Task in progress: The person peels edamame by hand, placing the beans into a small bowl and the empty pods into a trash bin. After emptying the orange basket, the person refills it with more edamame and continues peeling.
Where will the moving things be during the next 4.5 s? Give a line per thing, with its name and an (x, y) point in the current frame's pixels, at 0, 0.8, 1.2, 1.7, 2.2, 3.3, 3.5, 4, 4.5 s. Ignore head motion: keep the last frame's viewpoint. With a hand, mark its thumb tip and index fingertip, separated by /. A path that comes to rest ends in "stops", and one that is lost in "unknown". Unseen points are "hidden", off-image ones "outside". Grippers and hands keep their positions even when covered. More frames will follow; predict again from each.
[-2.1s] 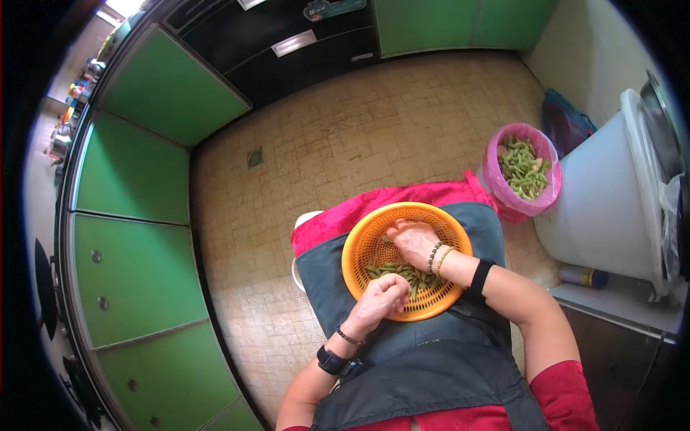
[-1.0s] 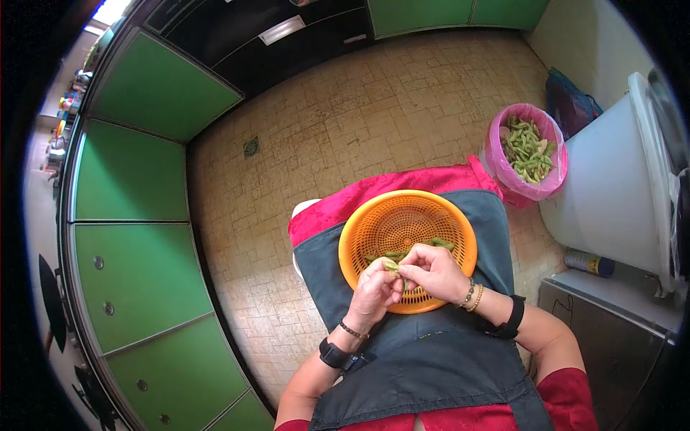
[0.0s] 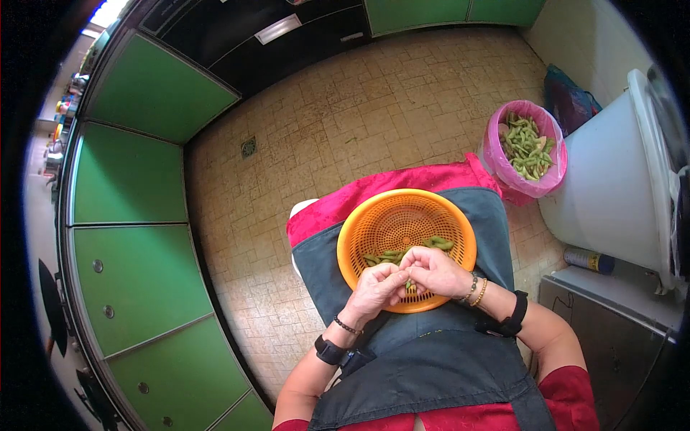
green edamame pod: hidden hidden hidden hidden (410, 259) (396, 278) stops
left hand: (404, 272)/(404, 280) (396, 269)/(405, 270) (355, 259)/(369, 258) (371, 264)/(380, 264) (382, 268)/(383, 272) (387, 277)/(394, 279) (387, 277)/(394, 278) (389, 278)/(394, 278) (387, 267)/(394, 283)
right hand: (406, 270)/(402, 272) (394, 267)/(385, 256) (399, 251)/(396, 251) (405, 250)/(405, 248) (404, 265)/(404, 259) (406, 282)/(402, 276) stops

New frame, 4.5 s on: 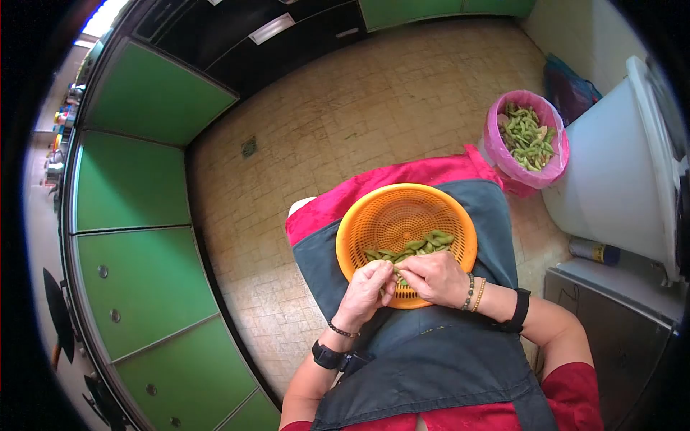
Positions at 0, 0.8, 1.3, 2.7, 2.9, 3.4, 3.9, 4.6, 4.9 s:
green edamame pod: (396, 272) (417, 269) (404, 263) hidden hidden hidden hidden hidden hidden
green edamame pod: hidden hidden hidden hidden hidden (404, 261) (397, 258) (391, 258) (389, 254)
left hand: (387, 263)/(394, 279) (406, 265)/(404, 279) (403, 265)/(404, 272) (368, 255)/(378, 250) (379, 258)/(389, 255) (404, 264)/(404, 268) (398, 259)/(400, 268) (388, 262)/(393, 267) (387, 258)/(391, 262)
right hand: (406, 274)/(404, 270) (408, 272)/(415, 272) (411, 262)/(411, 264) (421, 253)/(421, 250) (417, 249)/(416, 245) (405, 253)/(405, 258) (409, 267)/(410, 259) (403, 263)/(405, 260) (396, 254)/(398, 259)

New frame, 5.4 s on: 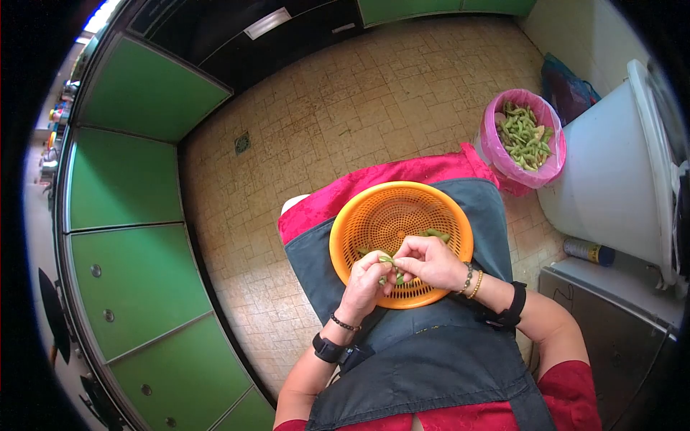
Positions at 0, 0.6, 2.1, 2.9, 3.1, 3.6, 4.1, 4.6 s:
left hand: (389, 263)/(393, 267) (386, 263)/(393, 269) (402, 278)/(411, 277) (404, 272)/(409, 272) (387, 256)/(394, 254) (378, 256)/(389, 252) (376, 267)/(384, 269) (378, 269)/(383, 275)
right hand: (397, 262)/(396, 262) (398, 263)/(398, 269) (408, 276)/(409, 276) (412, 268)/(411, 263) (402, 256)/(399, 242) (403, 240)/(393, 234) (413, 265)/(413, 259) (419, 259)/(417, 256)

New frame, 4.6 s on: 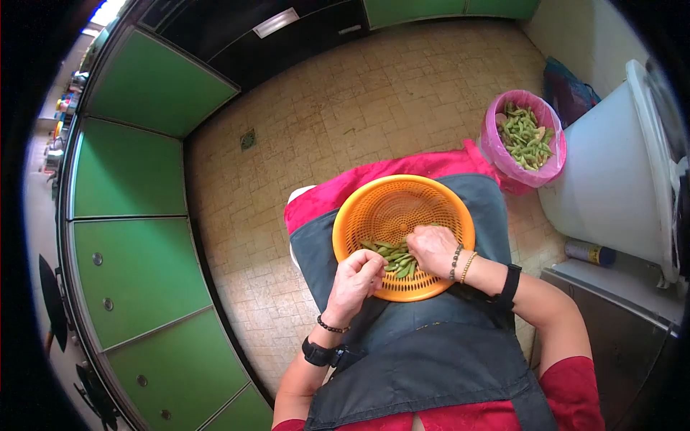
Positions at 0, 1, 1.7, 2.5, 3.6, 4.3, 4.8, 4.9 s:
left hand: (379, 258)/(385, 264) (388, 261)/(392, 267) (386, 270)/(391, 274) (396, 270)/(396, 275) (369, 247)/(380, 252) (390, 258)/(395, 267) (392, 266)/(396, 271) (391, 267)/(396, 272)
right hand: (420, 252)/(418, 248) (402, 268)/(402, 258) (403, 271)/(407, 264) (403, 252)/(407, 258) (413, 244)/(413, 240) (410, 245)/(408, 238) (407, 269)/(410, 261) (407, 269)/(409, 263)

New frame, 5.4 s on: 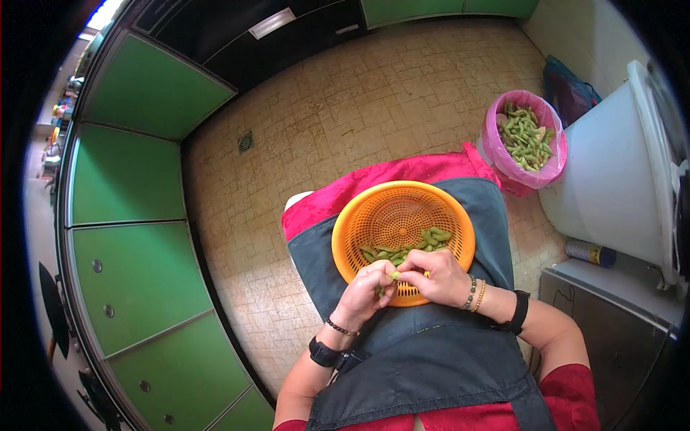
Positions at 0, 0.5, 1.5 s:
left hand: (388, 278)/(392, 278) (397, 275)/(399, 276) (388, 265)/(399, 260)
right hand: (403, 276)/(407, 272) (400, 257)/(402, 267) (398, 242)/(393, 245)

